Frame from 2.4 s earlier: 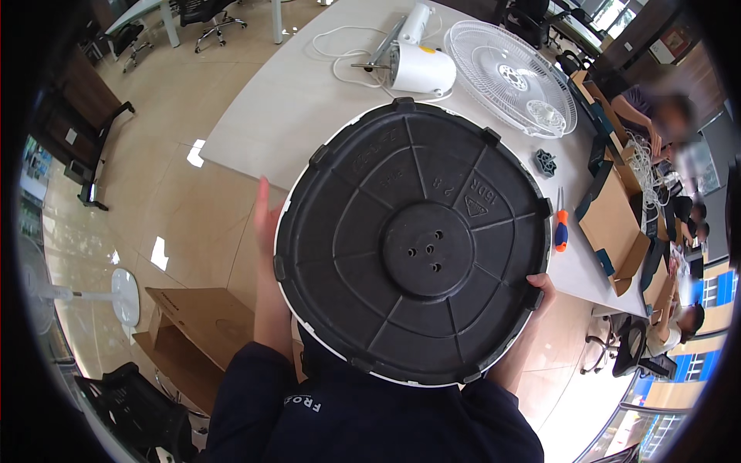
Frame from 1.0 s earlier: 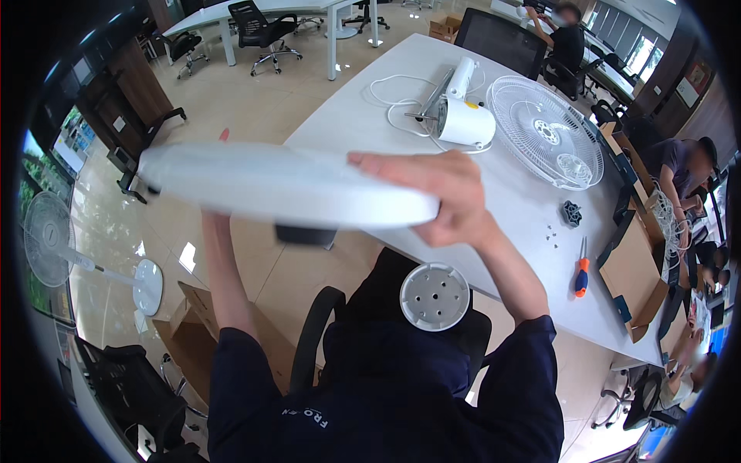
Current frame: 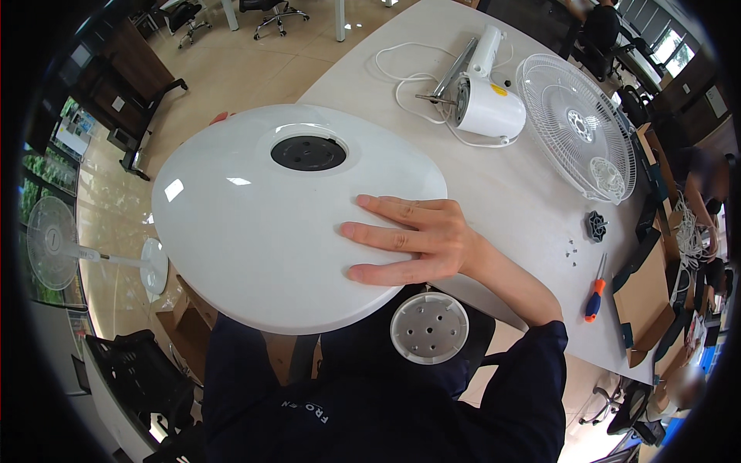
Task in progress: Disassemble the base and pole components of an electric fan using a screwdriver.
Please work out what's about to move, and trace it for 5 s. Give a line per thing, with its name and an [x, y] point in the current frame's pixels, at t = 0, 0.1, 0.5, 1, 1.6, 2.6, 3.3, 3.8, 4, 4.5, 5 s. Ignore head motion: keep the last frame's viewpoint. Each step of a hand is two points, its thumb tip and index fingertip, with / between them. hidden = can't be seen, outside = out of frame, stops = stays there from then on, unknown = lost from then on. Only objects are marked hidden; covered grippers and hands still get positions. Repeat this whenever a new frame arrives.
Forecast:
round white fan base: [301, 197] [303, 196] [314, 187] [331, 171] [342, 162] [352, 135] stops
orange and blue screwdriver: [596, 294] [596, 294] [596, 294] [596, 294] [596, 294] [596, 294] [596, 294] [596, 294] [596, 294] [596, 294] [601, 270]
left hand: [204, 168]/[229, 147] [206, 167]/[231, 146] [209, 176]/[227, 156] [210, 190]/[219, 170] [231, 195]/[234, 177] [249, 170]/[244, 159] [262, 163]/[256, 160] [318, 267]/[302, 216] [406, 367]/[424, 306] [424, 362]/[448, 306] [444, 348]/[460, 283]
right hand: [367, 255]/[355, 270] [370, 253]/[354, 268] [383, 253]/[361, 217] [416, 235]/[390, 190] [414, 223]/[385, 197] [430, 190]/[385, 171] [446, 179]/[396, 166] [473, 311]/[471, 252] [427, 354]/[439, 292] [521, 320]/[545, 302] [597, 273]/[603, 281]

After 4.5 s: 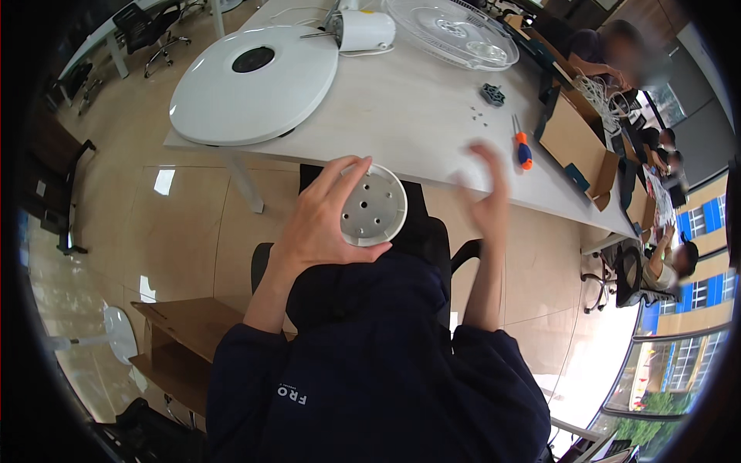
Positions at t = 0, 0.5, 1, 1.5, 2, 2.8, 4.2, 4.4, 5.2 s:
white fan pole with round flange: [367, 205] [375, 183] [400, 185] [402, 190] [402, 185] hidden [386, 176] [392, 179] [460, 175]
orange and blue screwdriver: [522, 146] [523, 140] [540, 152] [462, 141] [430, 114] [403, 111] [401, 104] [394, 84] [476, 126]
left hand: [382, 244]/[372, 160] [394, 218]/[374, 137] [416, 229]/[379, 147] [424, 232]/[382, 167] [422, 223]/[389, 146] unknown
right hand: [460, 181]/[472, 152] [519, 141]/[530, 149] [579, 153]/[567, 131] [476, 119]/[485, 105] [434, 114]/[431, 88] [398, 84]/[400, 68] [374, 93]/[386, 55] [376, 97]/[377, 52] [466, 126]/[488, 106]

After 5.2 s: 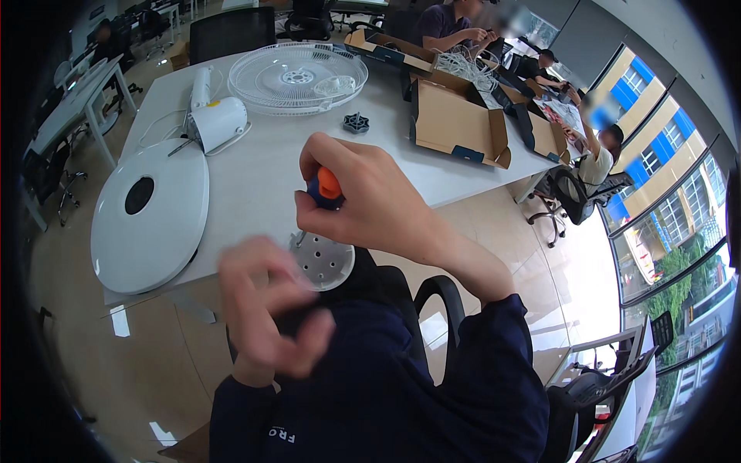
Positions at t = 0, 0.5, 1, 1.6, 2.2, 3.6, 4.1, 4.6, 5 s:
white fan pole with round flange: [318, 256] [318, 256] [357, 228] [341, 232] [324, 233] [329, 231] [334, 238] stops
orange and blue screwdriver: [323, 192] [356, 180] [353, 176] [318, 181] [303, 179] [299, 195] [333, 177] [418, 292] [427, 287]
small metal screw: hidden hidden hidden hidden hidden hidden [311, 212] [326, 174] [336, 149]
left hand: [335, 316]/[311, 285] [364, 350]/[373, 310] [345, 211]/[349, 200] [330, 211]/[320, 205] [307, 220]/[306, 216] [313, 221]/[310, 214] [309, 214]/[299, 212] [335, 157]/[331, 159] [333, 144]/[328, 141]
right hand: [312, 200]/[322, 172] [348, 187]/[353, 161] [352, 184]/[358, 154] [298, 184]/[314, 162] [285, 174]/[298, 164] [282, 185]/[296, 165] [329, 161]/[345, 124] [417, 261]/[411, 241] [433, 254]/[428, 241]

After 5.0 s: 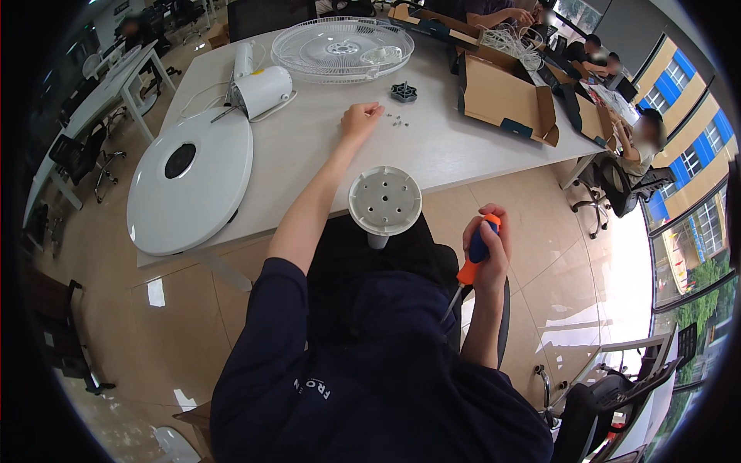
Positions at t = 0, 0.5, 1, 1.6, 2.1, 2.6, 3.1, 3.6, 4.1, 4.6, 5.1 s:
white fan pole with round flange: [386, 200] [386, 200] [391, 200] [388, 209] [387, 209] [388, 201] [390, 194] [407, 205] [396, 201] [390, 196] [388, 191]
orange and blue screwdriver: [474, 257] [480, 259] [506, 203] [467, 168] [468, 165] [465, 162] [412, 145] [435, 146] [429, 156] [434, 150] [424, 146]
left hand: [383, 112]/[378, 110] [373, 131]/[374, 122] [392, 234]/[393, 197] [394, 222]/[400, 197] [391, 220]/[400, 195] unknown
right hand: [482, 223]/[478, 210] [495, 216]/[483, 212] [553, 178]/[538, 164] [502, 136]/[503, 130] [505, 130]/[505, 125] [501, 128]/[502, 124] [408, 148]/[407, 104] [433, 131]/[435, 108] [430, 138]/[441, 128] [442, 128]/[438, 114] [428, 122]/[443, 111]

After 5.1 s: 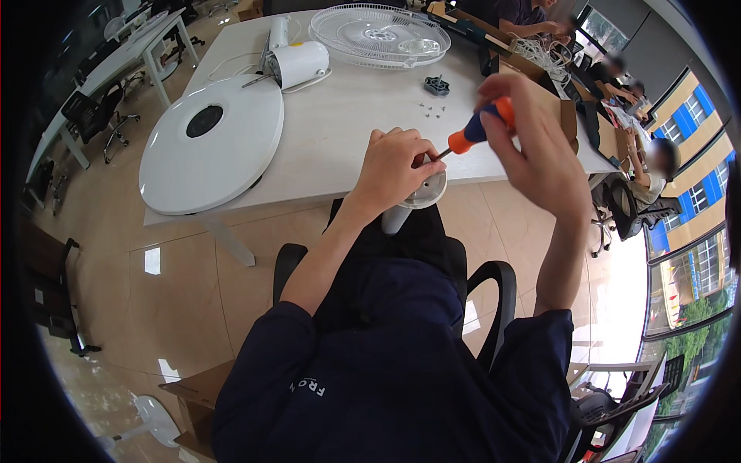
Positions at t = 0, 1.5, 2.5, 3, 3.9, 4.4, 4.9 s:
orange and blue screwdriver: [471, 133] [447, 124] [462, 126] [463, 132] [462, 127] [456, 122] [460, 120]
right hand: [479, 111]/[492, 104] [431, 123]/[450, 78] [472, 79]/[484, 49] [452, 110]/[459, 98] [465, 101]/[479, 85] [449, 106]/[462, 85] [450, 92]/[470, 77]

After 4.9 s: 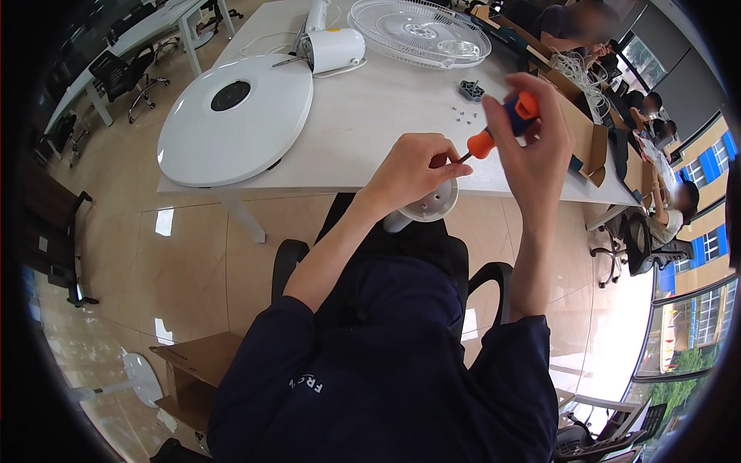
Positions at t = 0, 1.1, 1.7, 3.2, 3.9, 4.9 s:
orange and blue screwdriver: [492, 132] [535, 172] [457, 250] [506, 188] [486, 175] [459, 161]
small metal screw: [453, 166] [437, 163] hidden hidden hidden hidden
left hand: [471, 173]/[452, 166] [439, 167]/[436, 163] [449, 130]/[444, 119] [439, 222]/[431, 199] [438, 220]/[425, 205] [435, 211]/[430, 200]
right hand: [486, 102]/[509, 89] [574, 139]/[564, 119] [441, 229]/[441, 202] [563, 149]/[555, 142] [521, 126]/[526, 124] [450, 150]/[470, 115]

